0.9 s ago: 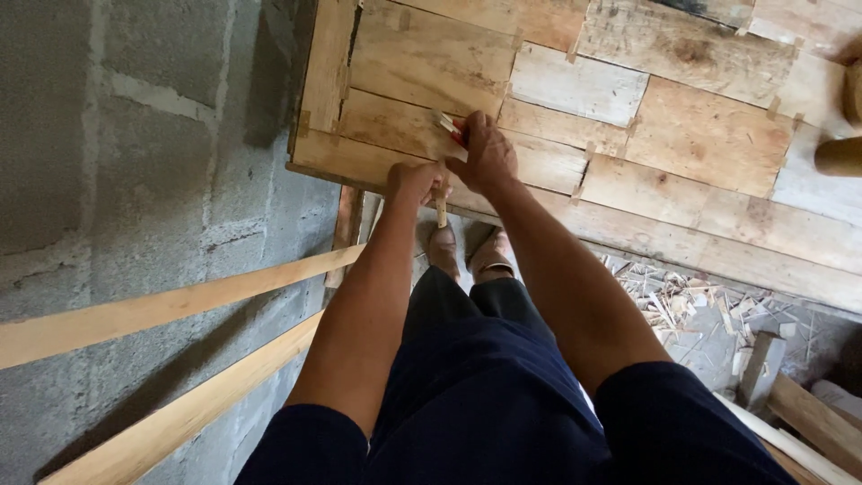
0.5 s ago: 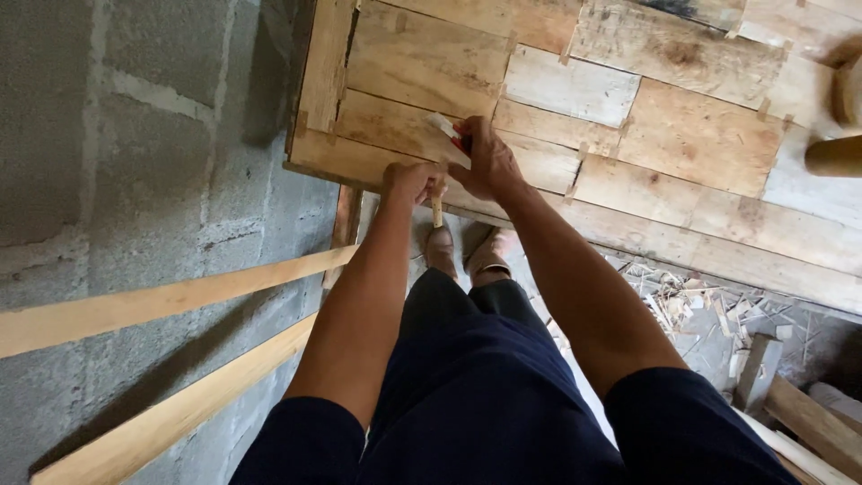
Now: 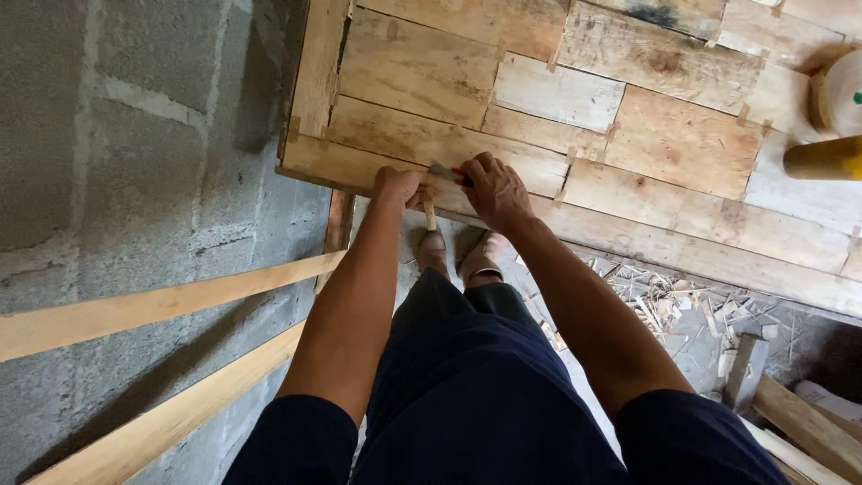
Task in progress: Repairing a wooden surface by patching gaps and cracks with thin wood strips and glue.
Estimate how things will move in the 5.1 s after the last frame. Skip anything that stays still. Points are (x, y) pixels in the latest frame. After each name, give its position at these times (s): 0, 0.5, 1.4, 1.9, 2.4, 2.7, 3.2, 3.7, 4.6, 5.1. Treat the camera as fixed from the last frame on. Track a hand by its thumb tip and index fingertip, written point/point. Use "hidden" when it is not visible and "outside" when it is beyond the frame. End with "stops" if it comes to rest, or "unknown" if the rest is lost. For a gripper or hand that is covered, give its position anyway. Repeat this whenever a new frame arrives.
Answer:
red-handled utility knife: (455, 175) (451, 175) (453, 175) (469, 159) (443, 153) (442, 143) (412, 228) (418, 229) (447, 235) (502, 173)
short thin tan strip: (430, 213) (431, 214) (433, 213) (425, 213) (367, 250) (364, 251) (399, 243) (409, 230) (431, 220) (482, 189)
left hand: (420, 178)/(420, 184) (424, 177)/(425, 184) (431, 179)/(433, 186) (407, 182)/(413, 189) (339, 257)/(346, 255) (339, 262)/(344, 261) (382, 249)/(385, 245) (417, 238)/(413, 237) (420, 191)/(422, 187) (469, 192)/(469, 189)
right hand: (460, 182)/(462, 170) (455, 179)/(458, 171) (456, 179)/(462, 176) (464, 175)/(471, 161) (432, 165)/(450, 150) (432, 163)/(450, 149) (407, 229)/(411, 214) (417, 233)/(416, 222) (449, 239)/(456, 231) (498, 176)/(508, 163)

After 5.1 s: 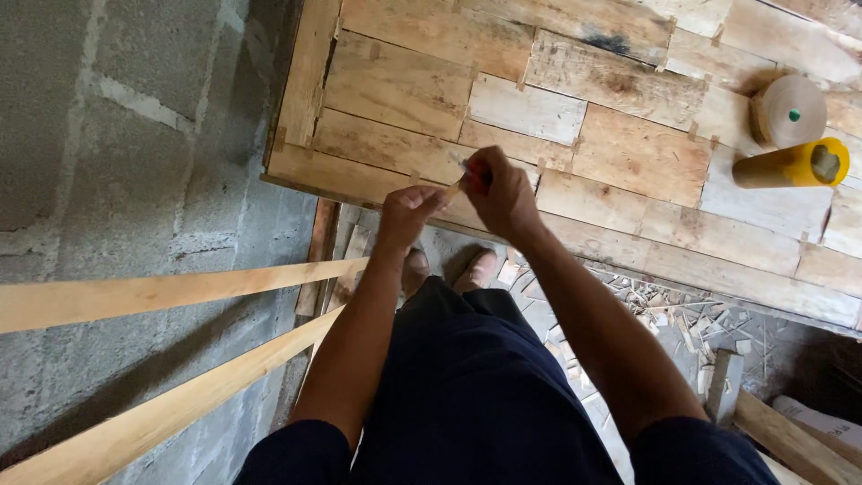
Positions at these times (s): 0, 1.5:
red-handled utility knife: (470, 172) (458, 122)
short thin tan strip: (454, 190) (458, 144)
left hand: (441, 193)/(442, 192) (460, 144)/(460, 166)
right hand: (467, 175)/(476, 164) (460, 123)/(466, 112)

